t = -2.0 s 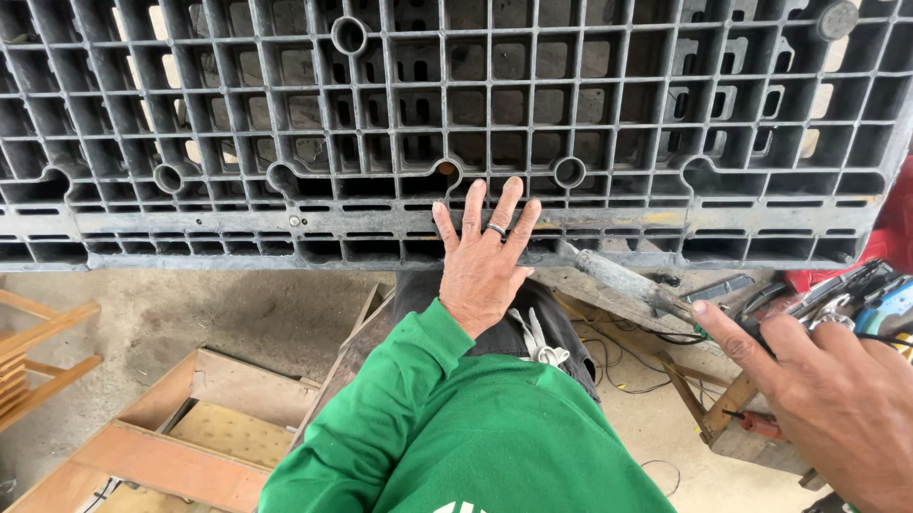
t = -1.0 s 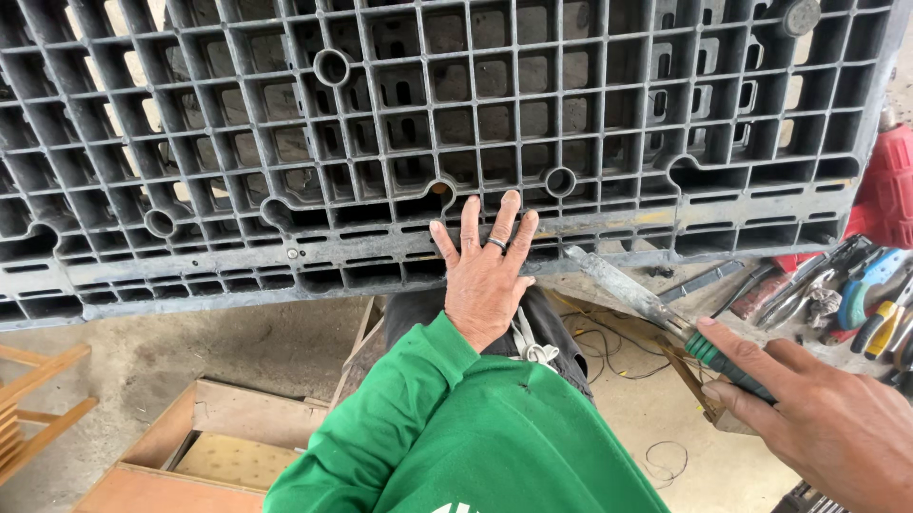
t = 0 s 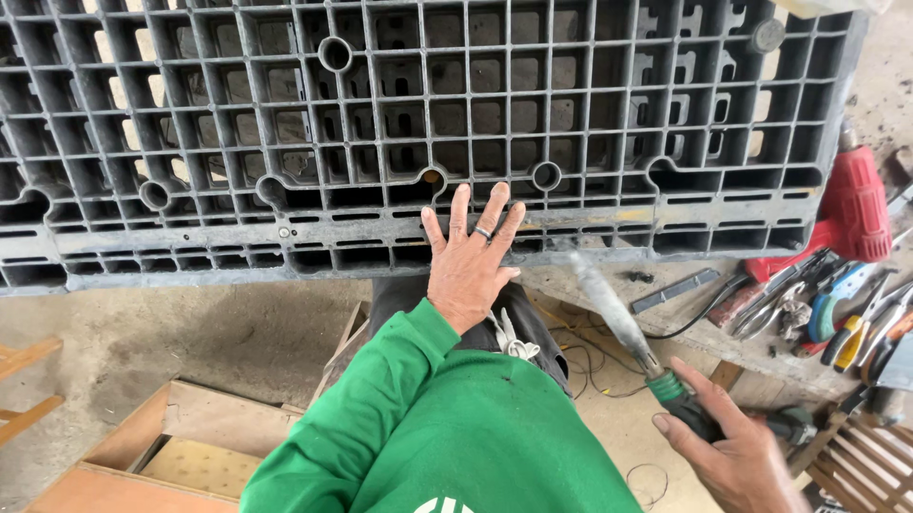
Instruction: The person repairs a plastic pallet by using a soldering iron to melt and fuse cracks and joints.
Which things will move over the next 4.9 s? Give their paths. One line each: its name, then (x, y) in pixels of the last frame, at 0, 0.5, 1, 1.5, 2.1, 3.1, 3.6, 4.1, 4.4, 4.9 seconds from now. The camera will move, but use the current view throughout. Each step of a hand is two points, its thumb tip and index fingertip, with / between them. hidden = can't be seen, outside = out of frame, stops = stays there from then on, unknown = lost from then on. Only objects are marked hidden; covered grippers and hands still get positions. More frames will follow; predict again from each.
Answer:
soldering iron with green handle: (645, 356) (685, 333) (683, 324) (651, 329) (664, 278) (669, 305) (651, 314) (663, 329) (657, 314) (590, 276)
left hand: (514, 274)/(519, 208) (589, 277)/(618, 208) (504, 246)/(547, 205) (542, 265)/(531, 194) (539, 257)/(530, 182) (531, 254)/(535, 182) (531, 256)/(537, 182) (547, 261)/(571, 208) (587, 258)/(621, 193) (496, 281)/(500, 224)
right hand: (664, 417)/(681, 352) (655, 392)/(656, 343) (653, 383)/(662, 340) (672, 382)/(687, 327) (735, 350)/(700, 285) (714, 363)/(712, 304) (687, 374)/(685, 305) (662, 376)/(670, 342) (636, 368)/(639, 336) (566, 353)/(579, 296)

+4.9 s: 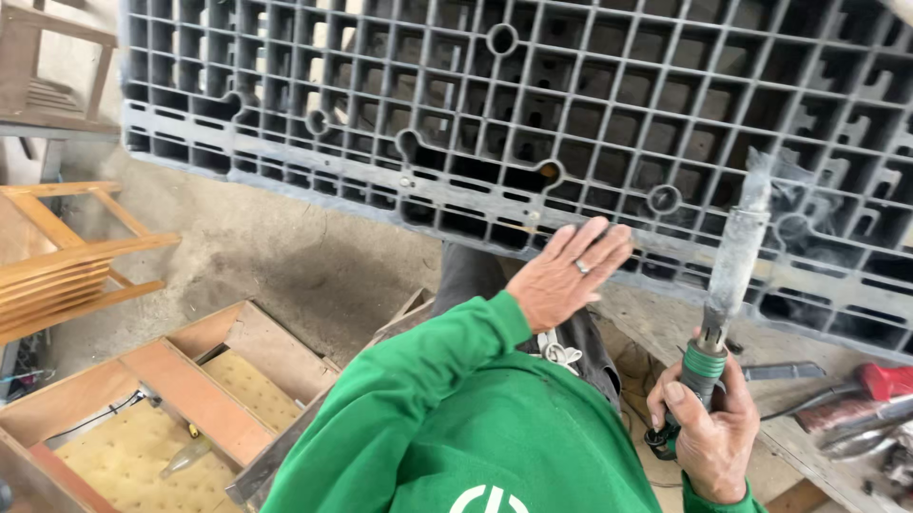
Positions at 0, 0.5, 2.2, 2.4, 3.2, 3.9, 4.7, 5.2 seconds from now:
soldering iron with green handle: (718, 316) (581, 301) (507, 368) (506, 368) (494, 371) (545, 365) (550, 314) (563, 349)
left hand: (599, 300)/(628, 244) (425, 279)/(441, 235) (473, 219)/(482, 188) (474, 219)/(484, 188) (476, 219)/(483, 189) (471, 215)/(482, 186) stops
right hand: (672, 385)/(696, 334) (535, 360)/(562, 314) (501, 416)/(511, 386) (500, 416)/(510, 385) (493, 417)/(483, 398) (549, 441)/(556, 382) (613, 395)/(558, 325) (587, 436)/(589, 351)

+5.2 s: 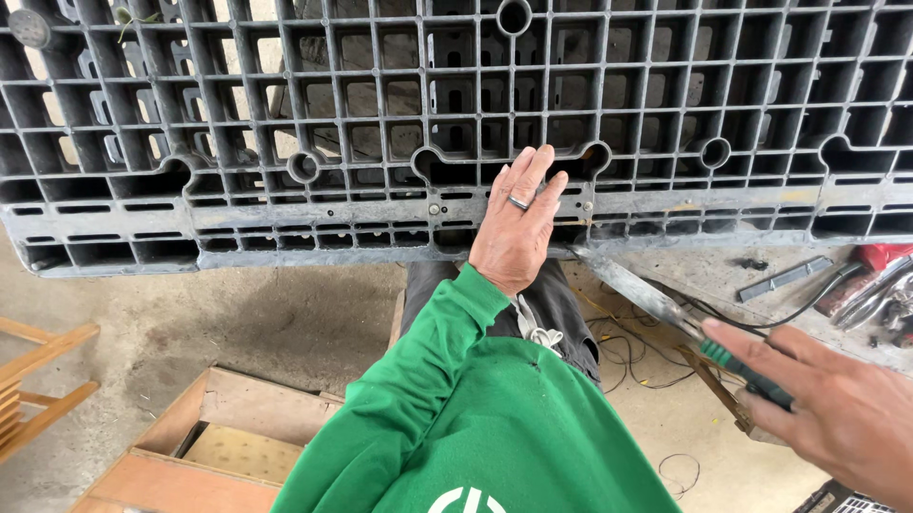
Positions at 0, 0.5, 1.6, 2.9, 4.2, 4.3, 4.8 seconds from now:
soldering iron with green handle: (686, 326) (663, 364) (671, 351) (533, 357) (521, 347) (519, 350) (544, 304)
left hand: (553, 210)/(564, 177) (546, 215)/(561, 181) (607, 285)/(623, 209) (416, 289)/(393, 236) (391, 269)/(359, 179) (390, 266)/(353, 176) (399, 268)/(352, 190)
right hand: (750, 408)/(718, 322) (694, 431)/(691, 374) (671, 414)/(667, 362) (546, 412)/(558, 351) (539, 400)/(542, 353) (540, 392)/(538, 356) (573, 339)/(561, 307)

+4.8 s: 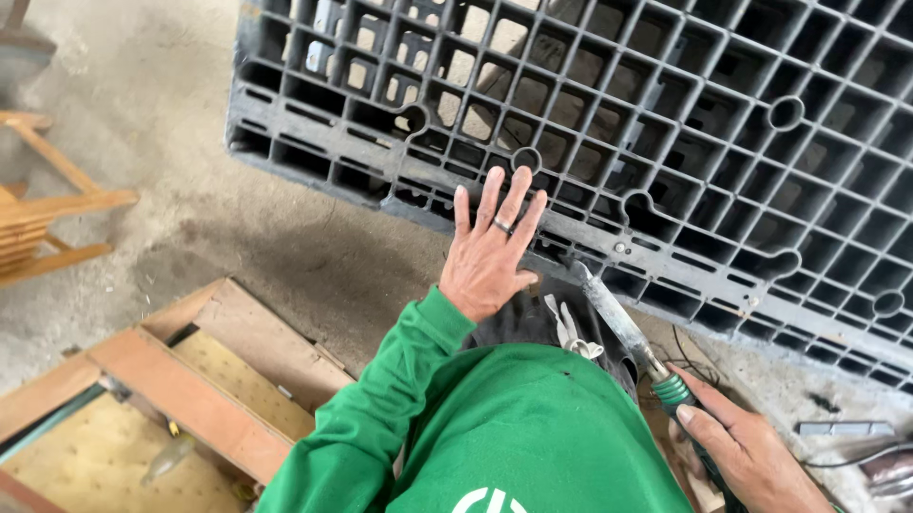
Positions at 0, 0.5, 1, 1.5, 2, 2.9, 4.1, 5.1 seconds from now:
soldering iron with green handle: (655, 366) (691, 333) (695, 317) (677, 341) (627, 368) (681, 375) (670, 358) (706, 315)
left hand: (536, 280)/(539, 194) (518, 256)/(522, 257) (524, 252)/(533, 244) (532, 255)/(530, 243) (535, 259)/(537, 259) (529, 257)/(530, 257) (514, 248)/(518, 243) (539, 176)/(523, 156)
right hand: (684, 413)/(668, 375) (737, 358)/(708, 323) (749, 344)/(720, 325) (710, 412)/(701, 336) (642, 444)/(652, 375) (717, 458)/(714, 391) (717, 408)/(697, 369) (775, 400)/(738, 329)

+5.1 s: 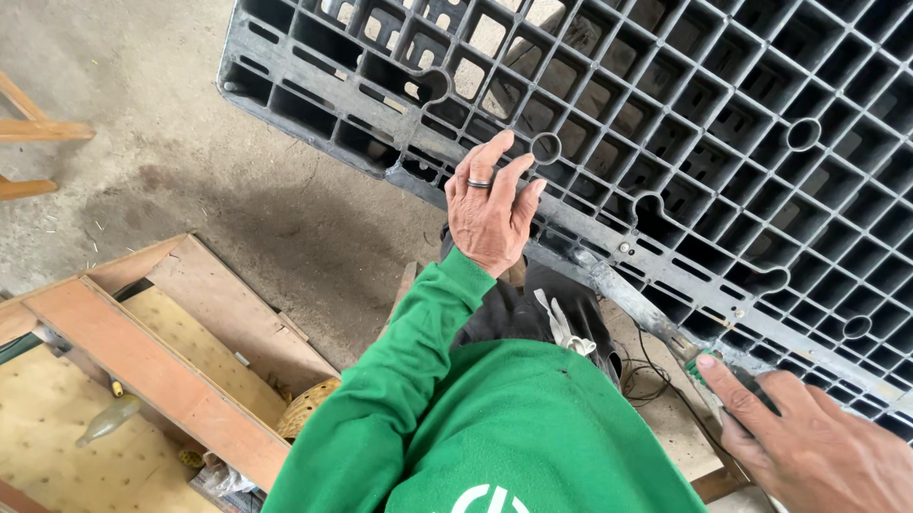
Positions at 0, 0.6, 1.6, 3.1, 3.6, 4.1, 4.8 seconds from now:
soldering iron with green handle: (679, 343) (661, 344) (656, 363) (718, 327) (692, 316) (696, 355) (616, 342)
left hand: (542, 180)/(528, 155) (538, 176)/(526, 154) (534, 175)/(527, 152) (534, 166)/(526, 144) (540, 170)/(528, 151) (504, 248)/(507, 255) (467, 238)/(476, 240)
right hand: (731, 435)/(708, 362) (715, 444)/(685, 373) (701, 420)/(684, 380) (805, 409)/(747, 350) (783, 404)/(720, 339) (743, 421)/(730, 370) (646, 402)/(649, 342)

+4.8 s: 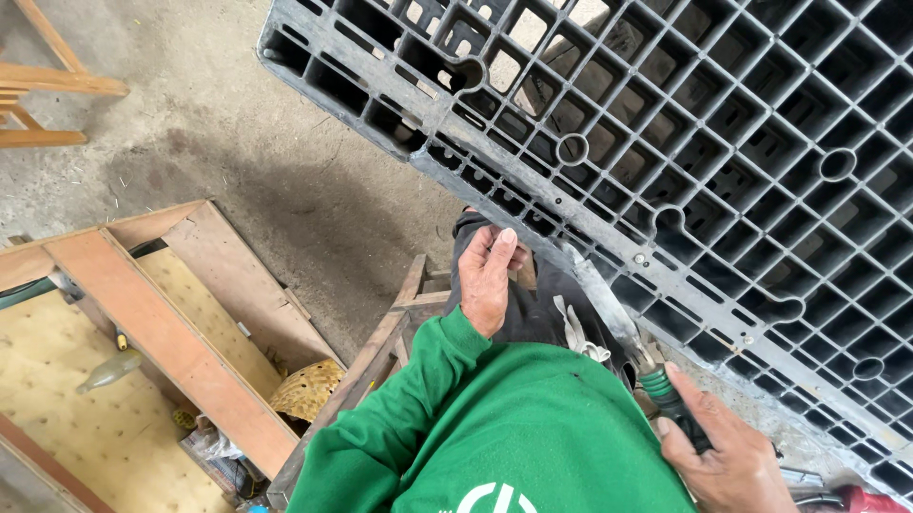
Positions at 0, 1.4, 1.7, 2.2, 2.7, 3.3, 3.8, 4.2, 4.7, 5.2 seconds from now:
soldering iron with green handle: (641, 361) (540, 339) (547, 339) (548, 334) (547, 339) (552, 379) (542, 349) (511, 360) (507, 352) (546, 286)
left hand: (508, 235)/(515, 239) (512, 125)/(521, 105) (503, 122)/(510, 101) (512, 124)/(519, 102) (517, 133)/(525, 113) (493, 155)/(509, 139) (471, 149)/(482, 116) (466, 148)/(481, 113) (445, 122)/(471, 93) (454, 111)/(467, 83)
right hand: (662, 424)/(676, 366) (532, 417)/(562, 362) (531, 406)/(567, 359) (531, 406)/(567, 352) (529, 400)/(561, 352) (543, 447)/(578, 404) (543, 430)/(556, 375) (507, 443)/(522, 390) (511, 433)/(524, 381) (582, 386)/(569, 304)

